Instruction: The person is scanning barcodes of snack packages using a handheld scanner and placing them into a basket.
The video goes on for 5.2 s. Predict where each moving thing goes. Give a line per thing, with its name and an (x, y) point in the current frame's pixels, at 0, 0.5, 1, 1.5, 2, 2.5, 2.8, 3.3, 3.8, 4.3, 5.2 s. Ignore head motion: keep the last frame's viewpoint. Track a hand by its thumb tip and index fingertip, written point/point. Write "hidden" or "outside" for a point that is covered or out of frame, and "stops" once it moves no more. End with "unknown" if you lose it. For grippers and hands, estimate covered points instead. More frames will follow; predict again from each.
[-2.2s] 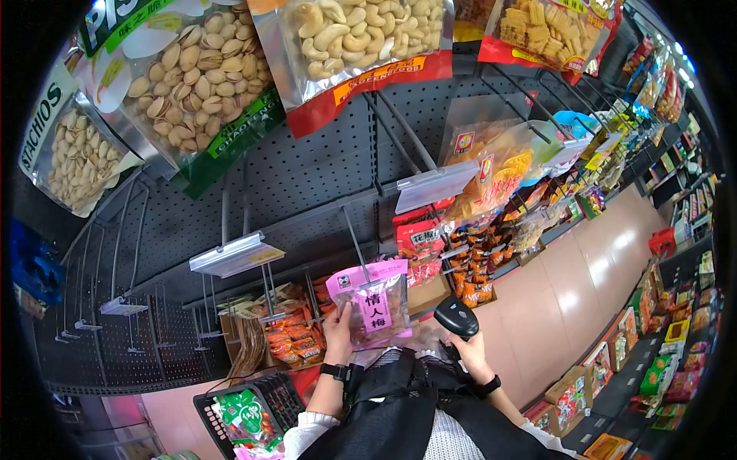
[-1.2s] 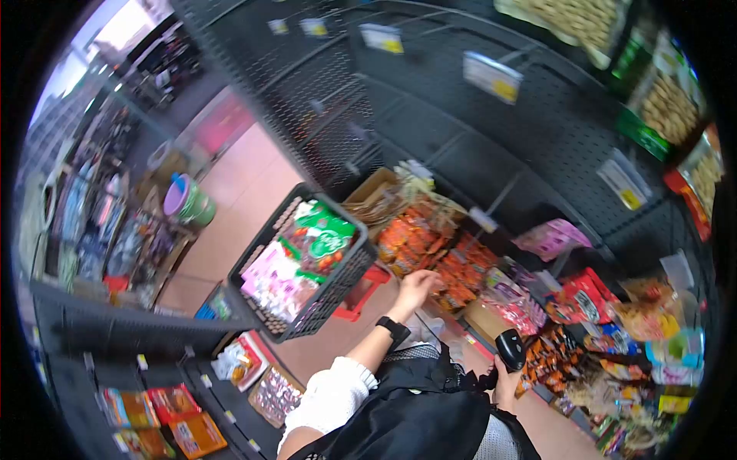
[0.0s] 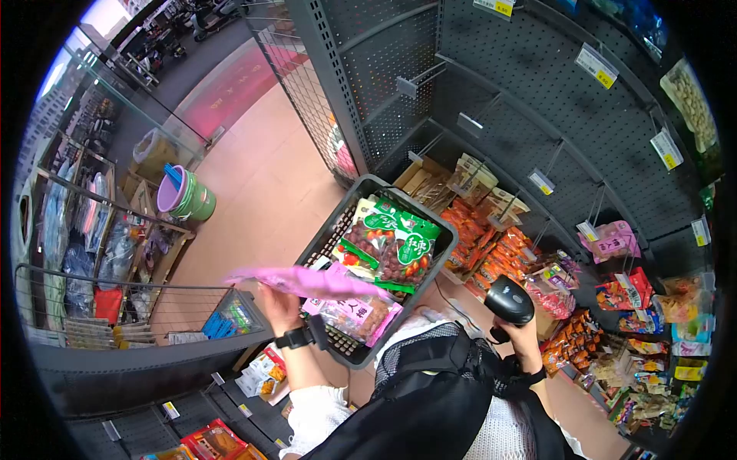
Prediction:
black handheld barcode scanner: (509, 301) (509, 322) (592, 359) (598, 361) (605, 355) (597, 343) (581, 323) (501, 304) (521, 293) (529, 330) (605, 355)
pink plum snack bag: (311, 282) (412, 287) (571, 294) (595, 287) (594, 281) (609, 253) stops
pink plum snack bag: (355, 313) (355, 313) (355, 313) (355, 313) (355, 313) (355, 313) (355, 313) (353, 303) (325, 248) (499, 289) (605, 286)
left hand: (266, 274)/(274, 271) (426, 251)/(425, 256) (570, 284)/(574, 280) (598, 274)/(595, 274) (600, 265)/(596, 265) (576, 262)/(572, 260) (417, 270)/(402, 267) (332, 298)/(327, 305) (288, 254)/(280, 248) (489, 240)/(488, 246) (596, 276)/(595, 273)
right hand: (494, 320)/(501, 300) (505, 340)/(512, 310) (584, 362)/(585, 361) (592, 368)/(594, 362) (599, 361)/(600, 359) (589, 347)/(588, 346) (574, 330)/(574, 328) (500, 323)/(505, 311) (512, 302)/(519, 283) (531, 348)/(534, 318) (601, 361)/(602, 355)

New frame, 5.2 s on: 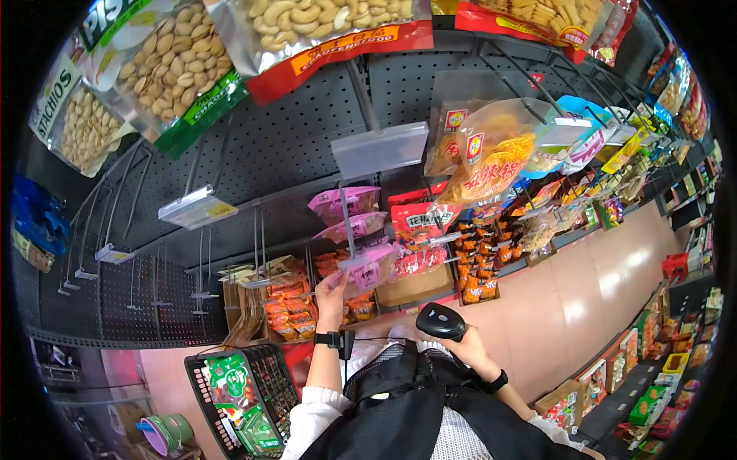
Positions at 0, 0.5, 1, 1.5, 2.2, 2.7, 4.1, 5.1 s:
black handheld barcode scanner: (441, 322) (436, 315) (425, 324) (413, 331) (295, 374) (269, 401) (213, 411) (355, 353)
pink plum snack bag: (366, 267) (361, 270) (364, 272) (358, 247) (358, 236) stops
translucent green snack bag: (258, 430) (258, 430) (258, 430) (258, 430) (258, 430) (273, 431) (158, 432) (291, 272)
left hand: (344, 273)/(346, 268) (339, 266)/(340, 262) (339, 263)/(341, 261) (335, 244)/(338, 244) (235, 422)/(228, 426) (255, 447)/(247, 442) (114, 398)/(117, 399) (266, 277)/(267, 271)
right hand: (438, 336)/(440, 324) (433, 330)/(435, 319) (423, 339)/(426, 326) (412, 346)/(415, 333) (301, 387)/(299, 377) (276, 411)/(274, 404) (225, 422)/(209, 403) (353, 368)/(360, 354)

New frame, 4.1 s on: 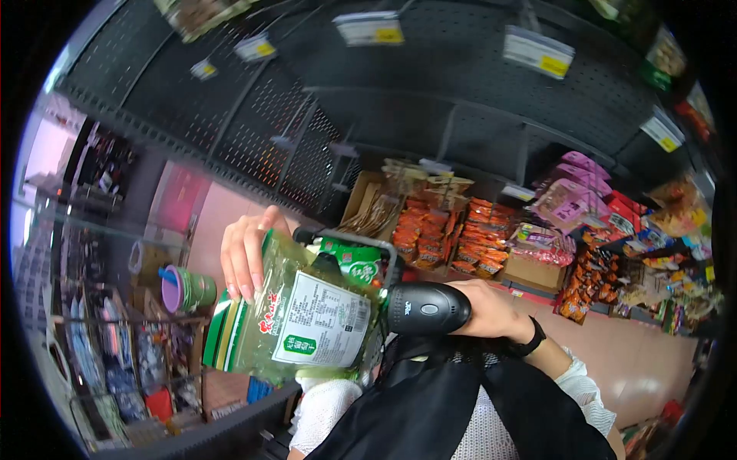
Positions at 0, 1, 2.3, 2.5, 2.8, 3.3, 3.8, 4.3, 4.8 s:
black handheld barcode scanner: (427, 308) (546, 300) (556, 293) (554, 292) (547, 292) (490, 288) (424, 309) (405, 306) (367, 319)
translucent green snack bag: (295, 316) (502, 197) (512, 203) (513, 193) (513, 164) stops
translucent green snack bag: hidden hidden hidden hidden hidden (329, 340) (337, 338) (318, 340) (272, 344)
left hand: (246, 233)/(248, 238) (498, 189)/(502, 184) (514, 180)/(518, 176) (514, 169)/(518, 164) (514, 155)/(514, 131) (348, 297)/(337, 294) (334, 336)/(315, 339) (301, 356)/(304, 355) (233, 324)/(237, 329)
right hand: (440, 327)/(429, 295) (542, 313)/(547, 303) (553, 305)/(557, 295) (550, 305)/(554, 294) (541, 304)/(543, 298) (489, 302)/(492, 297) (427, 321)/(429, 312) (409, 320)/(406, 307) (377, 334)/(362, 307)

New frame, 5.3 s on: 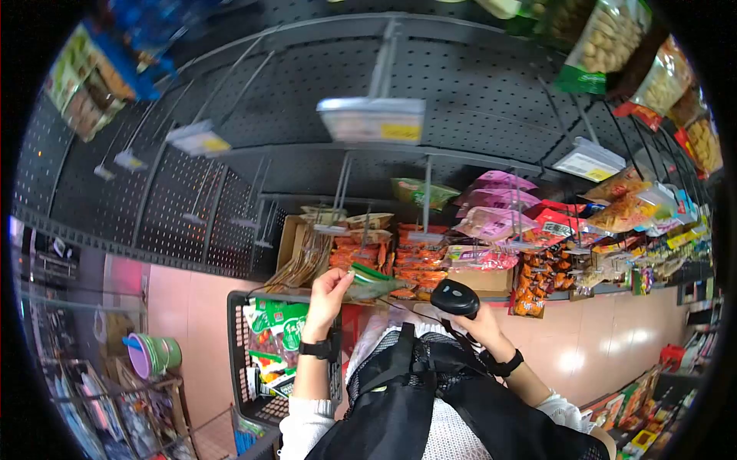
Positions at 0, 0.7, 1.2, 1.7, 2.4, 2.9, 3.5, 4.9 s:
black handheld barcode scanner: (455, 299) (491, 298) (497, 295) (490, 296) (388, 335) (354, 357) (328, 353) (412, 311)
translucent green snack bag: (373, 284) (421, 240) (412, 237) (421, 211) stops
dried mango bag: hidden hidden hidden (299, 387) (288, 392) (292, 386) (232, 419) (341, 241)
left hand: (352, 273)/(350, 283) (392, 225)/(393, 236) (378, 226)/(384, 233) (381, 216)/(375, 209) (287, 388)/(271, 394) (293, 381)/(287, 379) (220, 419)/(228, 423) (311, 236)/(316, 235)
right hand: (450, 316)/(452, 304) (489, 313)/(490, 299) (495, 309)/(496, 294) (487, 311)/(488, 304) (392, 348)/(393, 335) (359, 371)/(362, 356) (335, 369)/(327, 352) (410, 326)/(419, 308)

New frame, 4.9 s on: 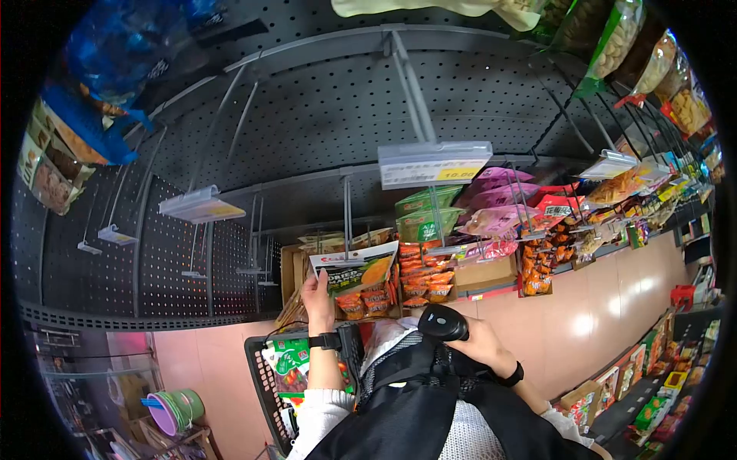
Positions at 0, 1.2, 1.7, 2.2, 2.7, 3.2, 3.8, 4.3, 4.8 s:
black handheld barcode scanner: (443, 323) (430, 325) (371, 389) (364, 391) (348, 415) (429, 325) (450, 315) (452, 313) (446, 317)
dried mango bag: (356, 269) (355, 201) stops
dried mango bag: hidden (319, 428) (333, 419) (315, 436) outside (339, 347) (360, 270) (360, 271) (357, 237)
left hand: (323, 269)/(328, 267) (314, 326)/(308, 320) (329, 413)/(311, 412) (311, 449)/(307, 443) outside (304, 341)/(307, 348) (327, 269)/(333, 266) (321, 262)/(327, 260) (323, 235)/(329, 233)
right hand: (446, 338)/(449, 318) (434, 337)/(433, 324) (381, 397)/(375, 383) (377, 400)/(367, 386) (364, 420)/(340, 406) (438, 340)/(434, 319) (458, 328)/(453, 300) (459, 326)/(457, 305) (453, 331)/(452, 310)

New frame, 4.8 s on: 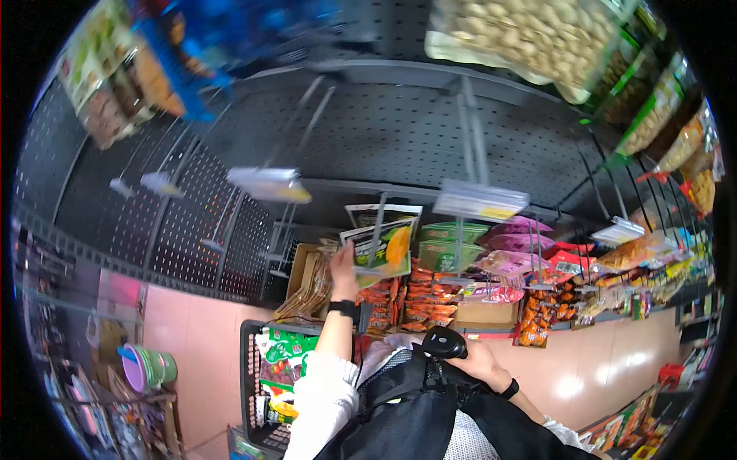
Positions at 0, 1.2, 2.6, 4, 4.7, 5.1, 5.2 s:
black handheld barcode scanner: (444, 343) (371, 400) (402, 352) (453, 338) (418, 351) (369, 372) (368, 376)
dried mango bag: (379, 251) (384, 230) stops
dried mango bag: (279, 407) (299, 409) (311, 407) (373, 273) (380, 251) stops
left hand: (349, 241)/(354, 240) (280, 412)/(274, 417) (253, 374)/(266, 377) (339, 265)/(342, 268) (278, 356)/(271, 352) (286, 413)/(289, 418) (289, 411)/(294, 417)
right hand: (448, 358)/(451, 338) (377, 410)/(384, 400) (416, 364)/(402, 344) (455, 348)/(458, 337) (418, 362)/(422, 360) (369, 382)/(375, 380) (369, 386)/(373, 381)

